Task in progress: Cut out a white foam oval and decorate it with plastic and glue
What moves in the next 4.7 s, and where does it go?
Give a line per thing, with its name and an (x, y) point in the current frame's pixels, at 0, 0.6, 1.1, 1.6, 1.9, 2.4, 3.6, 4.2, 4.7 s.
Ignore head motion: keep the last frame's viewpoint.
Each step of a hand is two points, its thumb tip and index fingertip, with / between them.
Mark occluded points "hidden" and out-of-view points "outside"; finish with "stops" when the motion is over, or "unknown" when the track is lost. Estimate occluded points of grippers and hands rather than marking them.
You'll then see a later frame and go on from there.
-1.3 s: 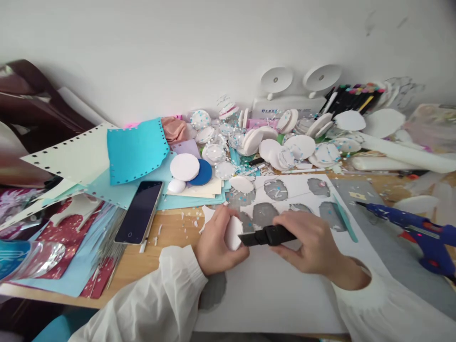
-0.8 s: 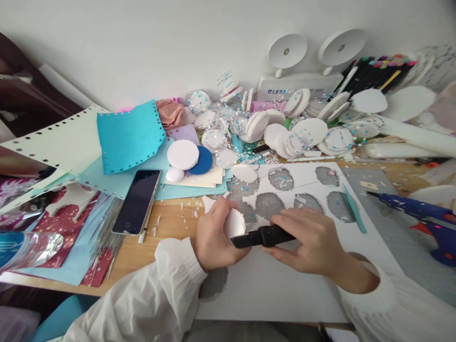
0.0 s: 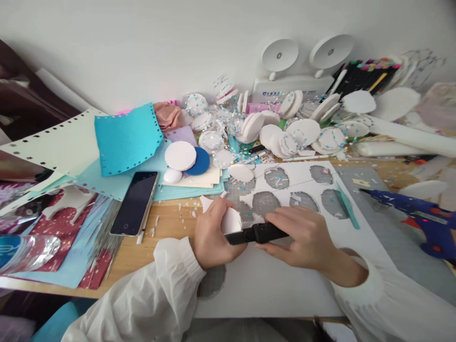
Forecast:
white foam oval: (231, 223) (230, 223) (232, 224) (233, 219) (249, 231) (257, 211) (255, 209) (258, 206) (250, 231)
black utility knife: (268, 232) (268, 232) (269, 230) (281, 219) (282, 234) (292, 218) (287, 214) (288, 210) (290, 216)
left hand: (241, 234)/(237, 215) (239, 234)/(235, 215) (238, 234)/(236, 214) (240, 228)/(234, 196) (261, 248)/(248, 193) (151, 196)/(122, 185) (150, 193)/(121, 185) (230, 217)/(218, 187) (246, 216)/(246, 219)
right hand: (258, 241)/(267, 225) (258, 239)/(268, 225) (258, 239)/(268, 223) (269, 222)/(273, 209) (273, 236)/(268, 233) (278, 217)/(288, 224) (276, 216)/(286, 221) (277, 212)/(284, 218) (277, 219)/(279, 212)

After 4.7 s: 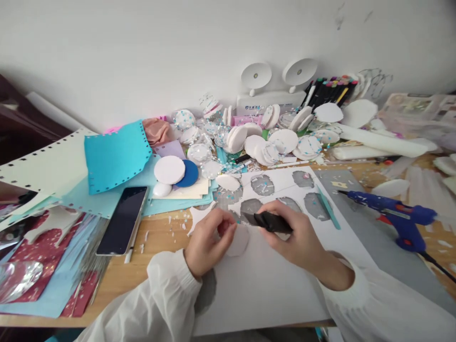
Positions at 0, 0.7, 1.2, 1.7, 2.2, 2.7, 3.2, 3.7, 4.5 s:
white foam oval: (237, 240) (237, 240) (236, 240) (236, 241) (224, 242) (222, 240) (223, 239) (222, 238) (218, 233)
black utility knife: (273, 223) (267, 256) (270, 264) (268, 279) (262, 249) (256, 246) (256, 245) (257, 241) (261, 231)
left hand: (233, 226)/(233, 229) (237, 224)/(244, 220) (251, 262)/(249, 218) (247, 256)/(246, 220) (244, 255)/(235, 235) (236, 253)/(228, 236) (235, 252)/(228, 236) (231, 250)/(228, 234) (226, 247)/(230, 224)
right hand: (261, 227)/(263, 220) (259, 242)/(255, 244) (256, 239)/(253, 238) (253, 251)/(251, 251) (256, 256)/(264, 241) (249, 253)/(262, 241) (249, 252)/(261, 239) (250, 249)/(263, 237) (250, 240)/(264, 230)

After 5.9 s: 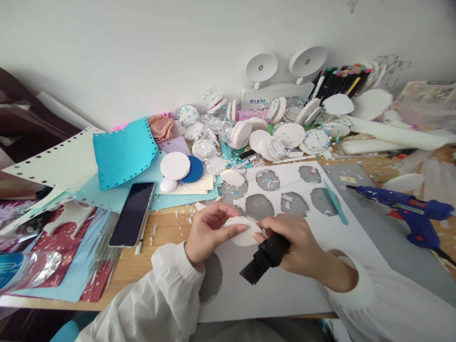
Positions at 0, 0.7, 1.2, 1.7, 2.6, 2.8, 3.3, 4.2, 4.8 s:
white foam oval: (242, 231) (231, 231) (238, 228) (244, 223) (229, 227) (230, 228) (229, 226) stops
black utility knife: (271, 252) (272, 196) (278, 200) (266, 221) (267, 234) (264, 244) (263, 238) (264, 233) (264, 232)
left hand: (246, 228)/(237, 217) (243, 240)/(242, 219) (245, 262)/(254, 227) (254, 246)/(244, 205) (245, 241)/(231, 216) (242, 238)/(233, 217) (245, 241)/(230, 217) (240, 235)/(228, 217) (239, 236)/(229, 219)
right hand: (260, 234)/(264, 238) (271, 209)/(267, 203) (274, 210)/(273, 197) (260, 230)/(261, 224) (269, 244)/(264, 219) (263, 256)/(269, 235) (255, 246)/(278, 236) (256, 242)/(279, 231) (256, 243)/(281, 232)

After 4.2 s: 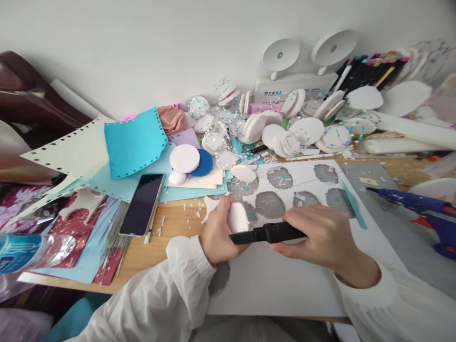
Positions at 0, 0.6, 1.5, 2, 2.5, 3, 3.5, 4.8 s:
white foam oval: (238, 220) (238, 220) (238, 230) (252, 229) (254, 228) (256, 230) (256, 230) (257, 235)
black utility knife: (276, 232) (276, 230) (293, 199) (294, 212) (283, 245) (280, 243) (277, 242) (296, 208)
left hand: (251, 231)/(238, 213) (249, 233)/(239, 215) (227, 196)/(258, 244) (253, 251)/(268, 219) (263, 271)/(270, 212) (265, 264)/(271, 213) (263, 263)/(272, 218) (265, 277)/(275, 216)
right hand: (268, 240)/(292, 231) (267, 241)/(294, 232) (289, 203)/(302, 210) (286, 219)/(300, 217) (275, 252)/(286, 243) (270, 249)/(283, 242) (267, 247)/(285, 245) (289, 209)/(296, 213)

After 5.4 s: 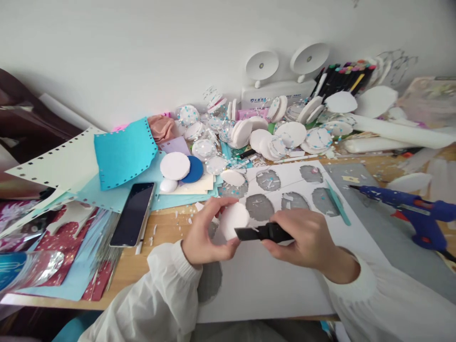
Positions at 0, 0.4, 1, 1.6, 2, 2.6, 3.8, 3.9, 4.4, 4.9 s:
white foam oval: (234, 221) (234, 226) (231, 226) (231, 225) (237, 228) (242, 229) (249, 238) stops
black utility knife: (274, 232) (267, 240) (267, 234) (281, 217) (273, 250) (269, 256) (267, 241) stops
left hand: (238, 241)/(237, 203) (238, 247)/(238, 207) (237, 242)/(235, 209) (235, 245)/(236, 206) (242, 246)/(246, 210) (250, 253)/(249, 209) (252, 276)/(253, 221) (252, 275)/(253, 221) (251, 275)/(255, 220) (252, 268)/(256, 220)
right hand: (263, 237)/(276, 234) (255, 244)/(273, 239) (257, 240)/(275, 235) (269, 221)/(280, 217) (274, 231)/(264, 234) (259, 251)/(250, 227) (257, 248)/(270, 241) (257, 247)/(271, 241) (257, 245)/(268, 239) (257, 244)/(267, 236)

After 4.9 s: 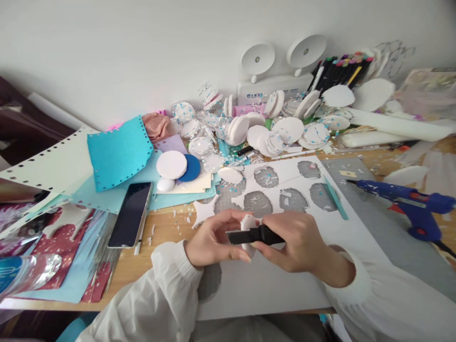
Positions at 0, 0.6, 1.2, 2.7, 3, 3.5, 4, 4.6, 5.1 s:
white foam oval: (249, 235) (246, 230) (247, 226) (235, 226) (235, 226) (235, 226) (235, 226) (235, 226) hidden
black utility knife: (267, 235) (271, 229) (272, 253) (429, 272) outside (444, 300) stops
left hand: (250, 266)/(254, 218) (248, 256)/(252, 214) (256, 251)/(248, 209) (240, 262)/(234, 227) outside/(243, 263) (240, 328)/(236, 252) (235, 307)/(236, 251) (231, 307)/(235, 251) (228, 310)/(221, 262)
right hand: (255, 241)/(265, 233) (257, 234)/(273, 231) (267, 233)/(262, 238) (349, 230)/(353, 212) (357, 230)/(358, 216) (404, 213)/(410, 213) (389, 210)/(373, 190) (265, 176)/(266, 180) (205, 278)/(206, 270)

